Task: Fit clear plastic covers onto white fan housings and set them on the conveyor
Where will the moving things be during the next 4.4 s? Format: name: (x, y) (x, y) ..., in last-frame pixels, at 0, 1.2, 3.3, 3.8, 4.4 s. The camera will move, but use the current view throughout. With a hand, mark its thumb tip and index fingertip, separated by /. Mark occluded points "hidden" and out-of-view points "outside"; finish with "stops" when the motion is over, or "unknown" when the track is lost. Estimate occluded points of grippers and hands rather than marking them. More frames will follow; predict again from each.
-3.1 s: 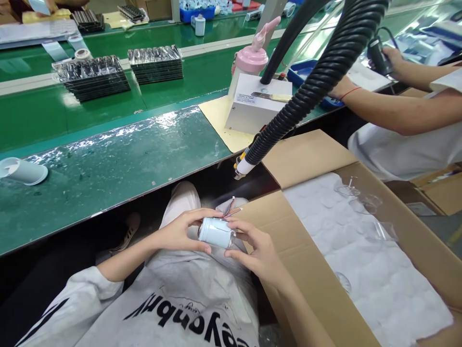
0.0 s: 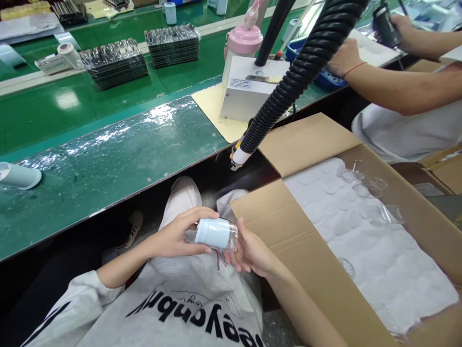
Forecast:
white fan housing with wires: (214, 233) (220, 235) (80, 112) stops
white fan housing with wires: hidden hidden outside outside (174, 221)
left hand: (212, 254)/(220, 218) (206, 254)/(225, 215) (8, 142)/outside outside (178, 191)/(190, 212)
right hand: (233, 214)/(212, 235) (228, 262)/(227, 212) unknown

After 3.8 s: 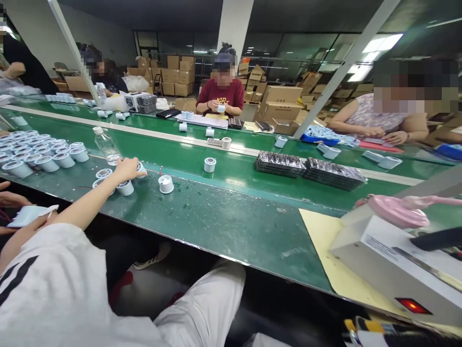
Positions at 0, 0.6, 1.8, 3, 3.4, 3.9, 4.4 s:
white fan housing with wires: (139, 171) (253, 327) outside outside outside outside outside
left hand: (154, 170)/(142, 165) (274, 300)/(262, 329) outside outside outside outside outside

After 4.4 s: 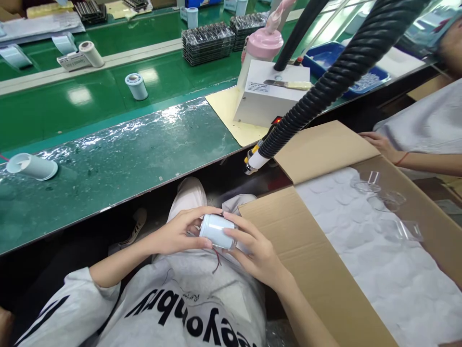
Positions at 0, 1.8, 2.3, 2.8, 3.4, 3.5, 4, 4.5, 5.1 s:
white fan housing with wires: (217, 230) (129, 90) stops
white fan housing with wires: hidden hidden (4, 220) (153, 201) (209, 215) (211, 217) (217, 218) (219, 227) (219, 230)
clear plastic cover: hidden hidden hidden (241, 231) (228, 220) (230, 219) (237, 226) (242, 233) (239, 234)
left hand: (215, 249)/(225, 213) (50, 129)/(37, 129) (8, 207)/outside (128, 195)/(147, 197) (219, 233)/(218, 206) (219, 239)/(221, 210) (220, 234)/(226, 205) (220, 253)/(232, 212) (214, 256)/(231, 214)

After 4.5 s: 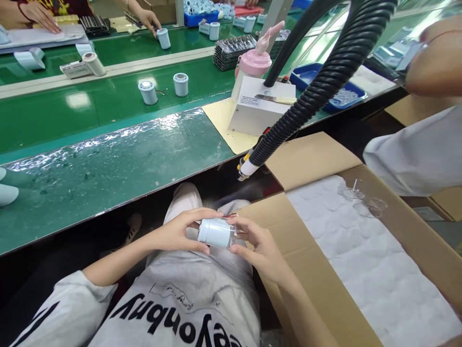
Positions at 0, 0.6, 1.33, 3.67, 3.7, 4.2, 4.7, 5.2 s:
white fan housing with wires: (214, 232) (214, 235) (214, 238) (139, 97) stops
white fan housing with wires: hidden hidden hidden outside outside (176, 210) (203, 213) (210, 218)
clear plastic cover: hidden hidden hidden hidden hidden (209, 213) (221, 220) (230, 227)
left hand: (213, 257)/(226, 216) (208, 260)/(224, 218) (209, 257)/(225, 225) (9, 180)/(0, 197) (14, 180)/(3, 195) (176, 188)/(187, 202) (211, 222)/(210, 205) (212, 233)/(217, 205)
right hand: (228, 246)/(224, 223) (233, 231)/(225, 225) (231, 216)/(213, 244) unknown

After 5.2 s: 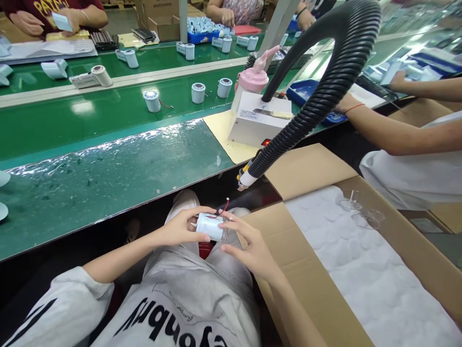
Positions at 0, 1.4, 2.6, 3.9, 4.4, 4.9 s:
white fan housing with wires: (210, 227) (212, 244) (212, 244) (214, 246) (224, 201) (232, 217)
clear plastic cover: (230, 236) (229, 248) (227, 248) (229, 251) hidden hidden
left hand: (212, 242)/(218, 214) (206, 268)/(223, 228) (204, 262)/(219, 221) (209, 273)/(219, 229) (227, 213)/(220, 193) (226, 231)/(228, 203)
right hand: (219, 239)/(217, 229) (229, 229)/(222, 238) (219, 261)/(214, 233) (227, 223)/(201, 253) (228, 197)/(223, 188) (240, 214)/(233, 199)

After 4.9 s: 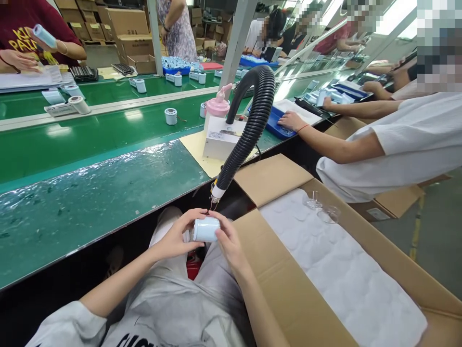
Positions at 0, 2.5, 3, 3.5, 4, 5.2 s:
white fan housing with wires: (206, 229) (147, 124) stops
white fan housing with wires: hidden (103, 216) (184, 249) (189, 253) (189, 254) (188, 262)
clear plastic cover: hidden (223, 251) (204, 251) (206, 253) (208, 257) (205, 265)
left hand: (204, 245)/(205, 217) (111, 217)/(110, 208) (191, 253)/(194, 241) (190, 273)/(198, 240) (188, 278)/(197, 236) (182, 289)/(197, 242)
right hand: (215, 226)/(209, 213) (212, 253)/(201, 237) (197, 257)/(197, 258) (208, 239)/(207, 255) (199, 270)/(199, 248) (202, 242)/(199, 253)

